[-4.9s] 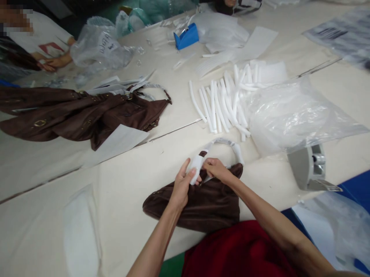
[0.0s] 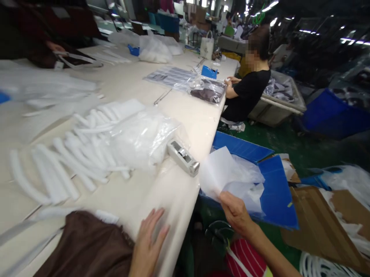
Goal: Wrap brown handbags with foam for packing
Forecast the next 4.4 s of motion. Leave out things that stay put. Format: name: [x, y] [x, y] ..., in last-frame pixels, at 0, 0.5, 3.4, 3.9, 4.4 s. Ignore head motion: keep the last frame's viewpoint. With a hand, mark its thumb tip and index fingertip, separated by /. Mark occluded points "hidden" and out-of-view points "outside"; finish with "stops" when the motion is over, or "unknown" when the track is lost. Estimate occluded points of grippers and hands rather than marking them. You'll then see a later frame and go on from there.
brown handbag: [87, 250] [87, 250] hidden outside outside
long white foam strip: [221, 173] [173, 246] outside outside outside
left hand: [163, 226]/[161, 212] outside outside outside outside
right hand: [222, 201]/[215, 203] [175, 271]/[179, 245] unknown

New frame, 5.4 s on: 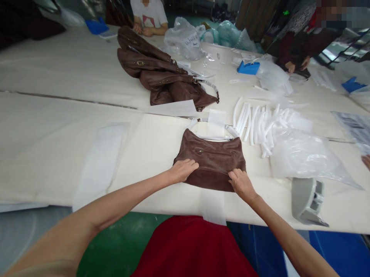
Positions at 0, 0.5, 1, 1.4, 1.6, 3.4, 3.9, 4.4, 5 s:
brown handbag: [211, 162] [212, 161] [210, 160] [210, 160] [209, 160] [204, 157] [210, 161] [206, 159] [209, 152]
white foam sheet: [171, 109] [171, 109] [171, 109] [171, 109] [171, 109] [171, 109] [170, 113] [287, 214] [202, 179]
right hand: [231, 179]/[229, 178] [222, 188]/[216, 177] [206, 192]/[202, 181] [240, 195]/[240, 185] [239, 182]/[236, 175] unknown

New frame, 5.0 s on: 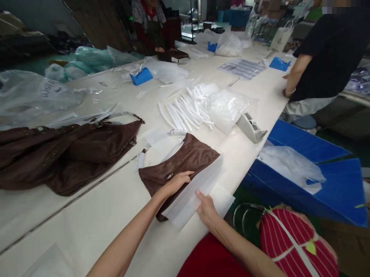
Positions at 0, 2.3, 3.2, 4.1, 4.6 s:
brown handbag: [176, 169] [175, 173] [178, 172] [182, 174] [183, 175]
white foam sheet: [194, 192] [210, 176] [210, 176] [219, 173] hidden
white foam tube: hidden [233, 125] [209, 176] hidden hidden
left hand: [189, 179]/[195, 174] [188, 191]/[195, 177] [189, 191]/[199, 175] [192, 192]/[201, 178] [201, 194]/[201, 180]
right hand: [212, 197]/[208, 199] [225, 135]/[225, 138] [185, 198]/[186, 196] [229, 159]/[225, 155] [211, 185]/[199, 180]

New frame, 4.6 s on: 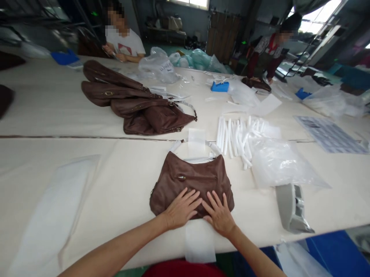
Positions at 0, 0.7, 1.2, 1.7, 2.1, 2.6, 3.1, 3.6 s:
brown handbag: [193, 185] [191, 190] [192, 194] [195, 185] stops
long white foam strip: [200, 241] [195, 141] [196, 146] [197, 184] [197, 185] [198, 185] [199, 186] [198, 188]
left hand: [192, 215]/[202, 204] [186, 219]/[199, 206] [189, 217]/[199, 205] [193, 214]/[192, 194] [192, 212]/[197, 200] [193, 212]/[198, 204] [193, 213]/[196, 205] [187, 208]/[197, 203]
right hand: [206, 217]/[201, 202] [201, 147]/[204, 146] [203, 153]/[202, 153] [209, 201]/[195, 195] [208, 205]/[193, 200] [221, 253]/[207, 237] [193, 260]/[184, 249] [197, 201]/[200, 206]

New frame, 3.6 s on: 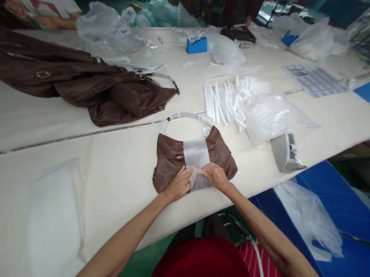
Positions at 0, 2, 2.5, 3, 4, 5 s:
brown handbag: [195, 162] hidden hidden [191, 152] [194, 164] [191, 156]
long white foam strip: [197, 162] hidden hidden [195, 151] [197, 161] [197, 154]

